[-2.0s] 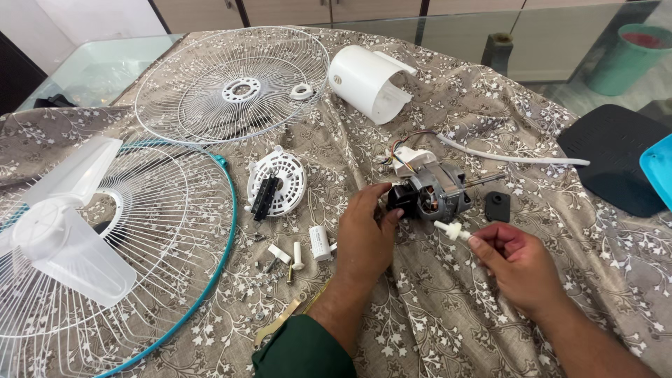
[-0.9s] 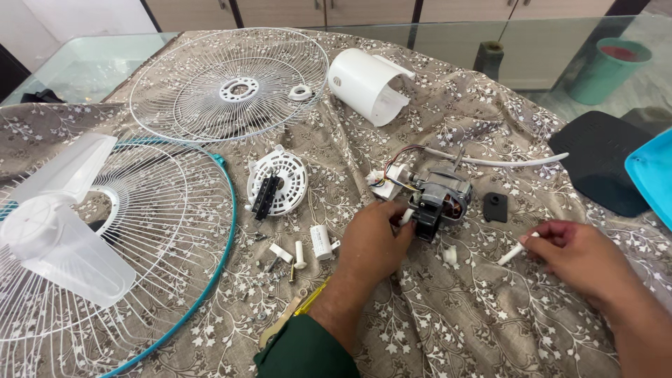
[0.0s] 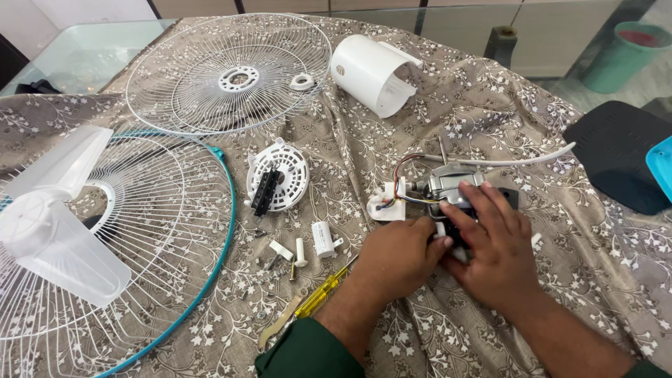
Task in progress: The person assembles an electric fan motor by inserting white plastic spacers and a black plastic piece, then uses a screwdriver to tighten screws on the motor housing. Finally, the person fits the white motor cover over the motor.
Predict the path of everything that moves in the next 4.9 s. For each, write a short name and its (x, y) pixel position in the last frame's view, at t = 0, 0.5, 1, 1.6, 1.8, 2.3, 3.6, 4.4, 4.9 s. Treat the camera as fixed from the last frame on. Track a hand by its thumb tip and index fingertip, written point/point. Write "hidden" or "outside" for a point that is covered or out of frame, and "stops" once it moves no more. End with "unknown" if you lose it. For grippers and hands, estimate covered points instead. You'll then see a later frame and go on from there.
electric fan motor: (454, 196) (453, 195) (454, 193) (465, 195) (465, 195) (463, 192) (437, 181) stops
white plastic shaft: (536, 240) (536, 240) (536, 240) (536, 240) (536, 240) (536, 240) (536, 240) (536, 240) (476, 280)
small white plastic gear: hidden hidden hidden hidden hidden hidden (477, 251) (473, 285) (374, 270)
left hand: (448, 242)/(428, 237) (447, 252)/(428, 242) (448, 237)/(426, 240) (453, 256)/(441, 213) (457, 253)/(438, 203) (445, 224)/(432, 204) (422, 218)/(396, 169) (480, 295)/(484, 282) (373, 272)/(376, 257)
right hand: (437, 251)/(447, 206) (459, 243)/(451, 206) (457, 239)/(457, 213) (457, 239)/(477, 204) (456, 237)/(479, 202) (458, 235)/(480, 201) (477, 262)/(474, 230) (537, 286)/(542, 241) (495, 298)/(498, 293)

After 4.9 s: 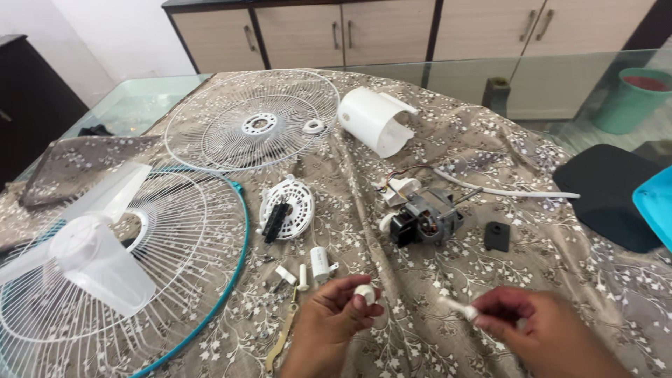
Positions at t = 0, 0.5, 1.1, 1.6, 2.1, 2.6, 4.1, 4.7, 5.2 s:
white plastic shaft: (461, 308) (401, 331) (407, 317) (415, 316) (440, 277) (416, 240) (417, 235) stops
small white plastic gear: (364, 294) (378, 311) (417, 321) (423, 322) (442, 280) (416, 244) hidden (413, 233) hidden
left hand: (364, 295)/(368, 282) (382, 317)/(380, 304) (404, 312)/(415, 308) (410, 311)/(420, 313) (422, 268)/(399, 250) (401, 242)/(394, 209) (402, 252)/(388, 201) (405, 252)/(391, 209) (412, 253)/(387, 208)
right hand: (481, 327)/(485, 322) (421, 342)/(418, 334) (428, 339)/(437, 314) (430, 343)/(424, 306) (448, 298)/(447, 284) (416, 267)/(419, 238) (421, 244)/(433, 242) (416, 245)/(428, 242) (417, 232)/(415, 252)

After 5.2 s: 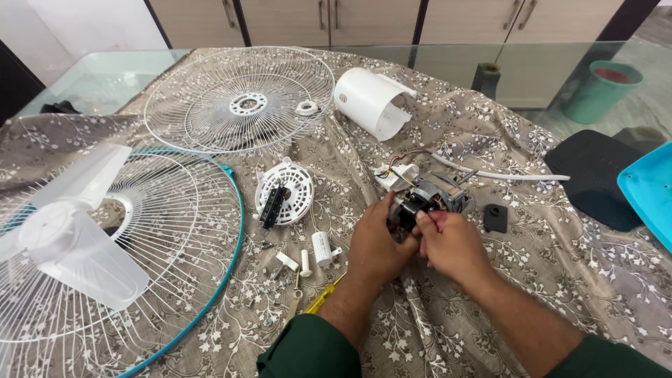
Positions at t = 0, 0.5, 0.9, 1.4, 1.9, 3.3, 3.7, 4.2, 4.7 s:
left hand: (415, 235)/(390, 191) (410, 237)/(388, 195) (413, 236)/(390, 197) (412, 235)/(393, 203) (412, 236)/(394, 198) (410, 239)/(392, 193) (397, 243)/(371, 184) (324, 292)/(310, 239) (287, 335)/(275, 294)
right hand: (420, 215)/(416, 235) (422, 227)/(431, 232) (423, 225)/(423, 245) (422, 231)/(429, 234) (421, 234)/(431, 232) (420, 229)/(428, 235) (419, 226)/(429, 234) (425, 224)/(424, 246) (420, 228)/(423, 242)

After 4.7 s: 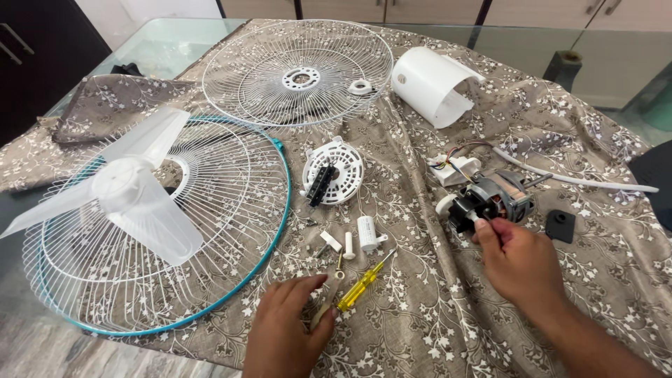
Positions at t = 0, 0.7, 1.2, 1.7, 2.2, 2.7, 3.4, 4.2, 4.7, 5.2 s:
black plastic cover plate: (560, 226) (560, 226) (560, 226) (560, 226) (560, 226) (560, 226) (560, 226) (566, 225) (566, 238) (482, 279)
yellow-handled screwdriver: (363, 283) (363, 283) (363, 283) (363, 283) (363, 283) (390, 273) (364, 287) (297, 274) (308, 284) (312, 281)
left hand: (331, 315)/(322, 273) (327, 320)/(316, 279) (315, 310)/(307, 289) (282, 312)/(287, 279) (310, 307)/(305, 284) (418, 339)/(411, 276) (357, 313)/(345, 278) (288, 294)/(272, 289) (307, 295)/(287, 277) (493, 324)/(475, 280)
right hand: (480, 226)/(480, 241) (419, 280)/(435, 288) (354, 268)/(346, 236) (352, 270)/(347, 240) (471, 308)/(462, 272) (507, 318)/(492, 263) (494, 325)/(478, 287) (569, 244)/(577, 206) (560, 255)/(574, 241) (477, 289)/(470, 258)

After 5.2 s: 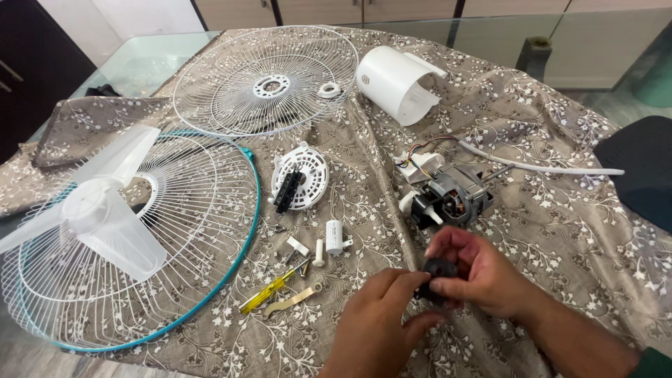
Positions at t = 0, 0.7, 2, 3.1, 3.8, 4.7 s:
black plastic cover plate: (436, 277) (436, 235) (473, 240) (439, 219) (441, 217) (450, 224)
left hand: (441, 323)/(424, 279) (432, 256)/(422, 260) (416, 209)/(411, 187) (423, 225)/(412, 186) (427, 235)/(412, 187) (436, 239)/(419, 190)
right hand: (433, 287)/(429, 256) (453, 241)/(459, 224) (478, 232)/(470, 219) (444, 241)/(443, 221) (443, 245)/(456, 213) (443, 243)/(450, 212)

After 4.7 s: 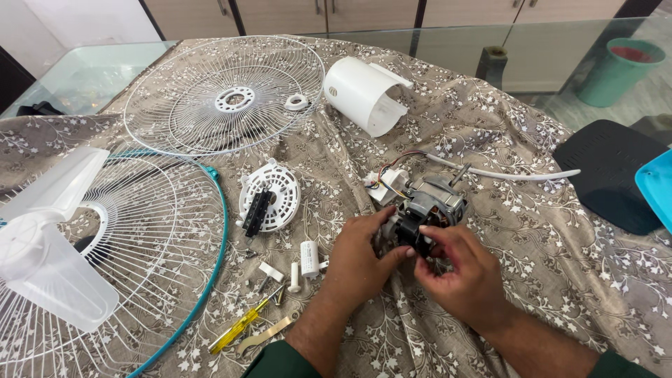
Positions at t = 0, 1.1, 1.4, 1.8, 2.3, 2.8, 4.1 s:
white plastic shaft: (427, 240) (427, 240) (424, 242) (413, 242) (435, 253) (434, 254) (424, 255)
small white plastic gear: hidden hidden hidden (417, 238) (435, 249) (434, 252) (423, 251)
black plastic cover plate: (424, 240) hidden hidden hidden hidden hidden (470, 259)
left hand: (411, 257)/(391, 206) (417, 259)/(383, 208) (416, 262)/(386, 212) (403, 248)/(383, 206) (403, 253)/(388, 203) (424, 278)/(393, 200) (408, 244)/(410, 236)
right hand: (418, 260)/(423, 228) (456, 271)/(455, 254) (426, 247)/(439, 241) (427, 248)/(430, 255) (452, 258)/(453, 252) (446, 242)/(439, 229) (468, 284)/(475, 236)

